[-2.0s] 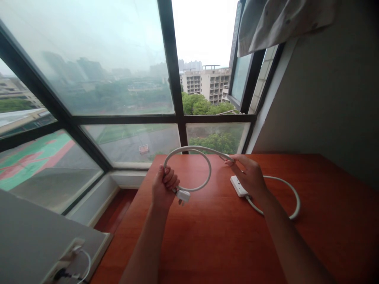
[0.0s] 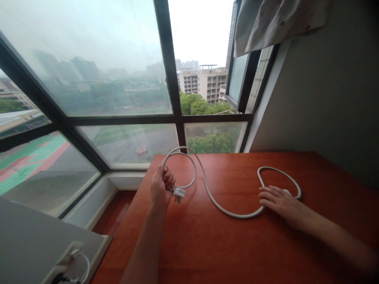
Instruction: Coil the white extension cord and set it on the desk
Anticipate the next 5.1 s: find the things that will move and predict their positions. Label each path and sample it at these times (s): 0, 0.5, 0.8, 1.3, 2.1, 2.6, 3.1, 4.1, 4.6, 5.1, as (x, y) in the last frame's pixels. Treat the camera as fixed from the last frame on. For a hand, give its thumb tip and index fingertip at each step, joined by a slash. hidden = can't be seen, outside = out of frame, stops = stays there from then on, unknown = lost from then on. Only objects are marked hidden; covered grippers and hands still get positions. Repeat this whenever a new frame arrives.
white extension cord with power strip: (212, 197) (219, 196) (215, 195) (211, 201) (213, 171) (209, 176) stops
left hand: (163, 164)/(166, 172) (172, 166)/(174, 173) (173, 167)/(174, 173) (188, 173)/(191, 181) (186, 171)/(189, 178) (186, 174)/(186, 178) (185, 172)/(187, 178) (189, 176)/(190, 179) (191, 174)/(188, 181) (192, 173)/(186, 180)
right hand: (278, 207)/(258, 206) (245, 202)/(239, 199) (226, 207)/(226, 207) (217, 203)/(216, 207) (217, 166)/(211, 159) (206, 200)/(202, 197) (207, 203)/(205, 204) (206, 206)/(205, 209) (206, 207)/(205, 209) (205, 205)/(198, 203)

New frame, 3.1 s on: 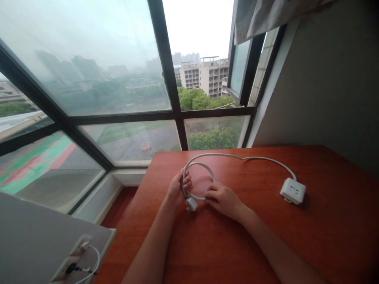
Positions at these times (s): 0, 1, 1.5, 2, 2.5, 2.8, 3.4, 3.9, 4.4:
left hand: (185, 169)/(187, 176) (188, 173)/(189, 177) (190, 171)/(188, 178) (191, 171)/(186, 177) (192, 171)/(188, 176) (190, 171)/(188, 176) (183, 168)/(186, 179) (175, 169)/(179, 182) (165, 166)/(170, 178)
right hand: (208, 200)/(205, 201) (207, 203)/(205, 205) (207, 203)/(205, 205) (206, 202)/(198, 200) (204, 202)/(192, 198) (206, 199)/(197, 198) (238, 169)/(233, 165) (235, 171)/(234, 164) (233, 171)/(231, 169)

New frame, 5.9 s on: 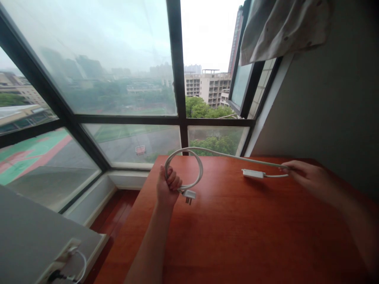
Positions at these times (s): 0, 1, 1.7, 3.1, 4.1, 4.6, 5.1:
white extension cord with power strip: (210, 152) (209, 145) (217, 165) (212, 173) (211, 172) (207, 172) (210, 174)
left hand: (164, 166)/(170, 176) (164, 166)/(170, 176) (178, 167)/(182, 177) (204, 178)/(207, 192) (199, 174)/(203, 185) (196, 173)/(198, 182) (189, 173)/(195, 179)
right hand: (283, 169)/(280, 169) (263, 152)/(263, 145) (261, 187)/(258, 186) (240, 144)/(234, 144) (230, 148)/(226, 151) (230, 155)/(227, 157) (236, 163)/(233, 165)

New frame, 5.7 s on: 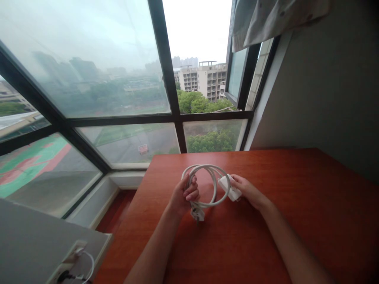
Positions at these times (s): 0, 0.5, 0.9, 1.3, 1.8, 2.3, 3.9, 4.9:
white extension cord with power strip: (214, 185) (215, 187) (214, 186) (213, 186) (209, 179) (210, 180) (214, 192) (212, 191)
left hand: (190, 175)/(194, 183) (193, 175)/(198, 180) (191, 173)/(197, 176) (190, 173)/(196, 175) (190, 173)/(195, 172) (194, 178)/(200, 171) (196, 177)/(199, 178) (195, 175)/(197, 179)
right hand: (229, 179)/(226, 180) (228, 180)/(226, 176) (222, 185)/(223, 179) (230, 177)/(228, 174) (207, 202)/(204, 205) (203, 201)/(200, 204) unknown

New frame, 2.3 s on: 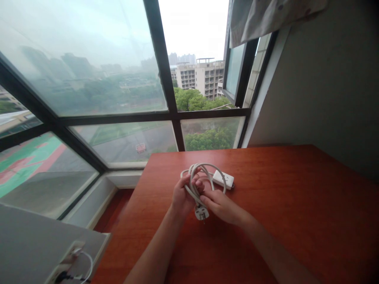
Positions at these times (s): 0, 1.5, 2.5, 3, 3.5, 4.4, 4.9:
white extension cord with power strip: (208, 178) (212, 190) (210, 189) (209, 187) (211, 191) (215, 186) (224, 180)
left hand: (192, 176)/(198, 169) (194, 175)/(197, 176) (193, 173)/(195, 178) (189, 173)/(190, 174) (189, 175)/(190, 175) (181, 172)/(181, 176) (172, 168)/(172, 174)

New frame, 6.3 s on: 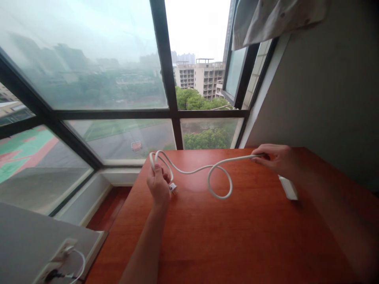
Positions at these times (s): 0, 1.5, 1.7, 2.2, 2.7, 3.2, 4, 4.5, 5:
white extension cord with power strip: (214, 166) (216, 179) (216, 179) (217, 181) (220, 183) (217, 185) (202, 152) (207, 134) (170, 139)
left hand: (160, 163)/(162, 173) (151, 162)/(155, 172) (151, 163)/(156, 172) (152, 162)/(156, 173) (155, 165)/(161, 174) (159, 168)/(165, 174) (137, 170)/(150, 177) (107, 166)/(130, 176) (133, 181)/(151, 187)
right hand: (252, 161)/(252, 160) (281, 180)/(268, 176) (280, 177)/(267, 174) (275, 177)/(266, 177) (279, 219)/(275, 224) (241, 196)/(245, 199) (193, 122)/(197, 121) (202, 83)/(208, 78) (204, 30)/(210, 29)

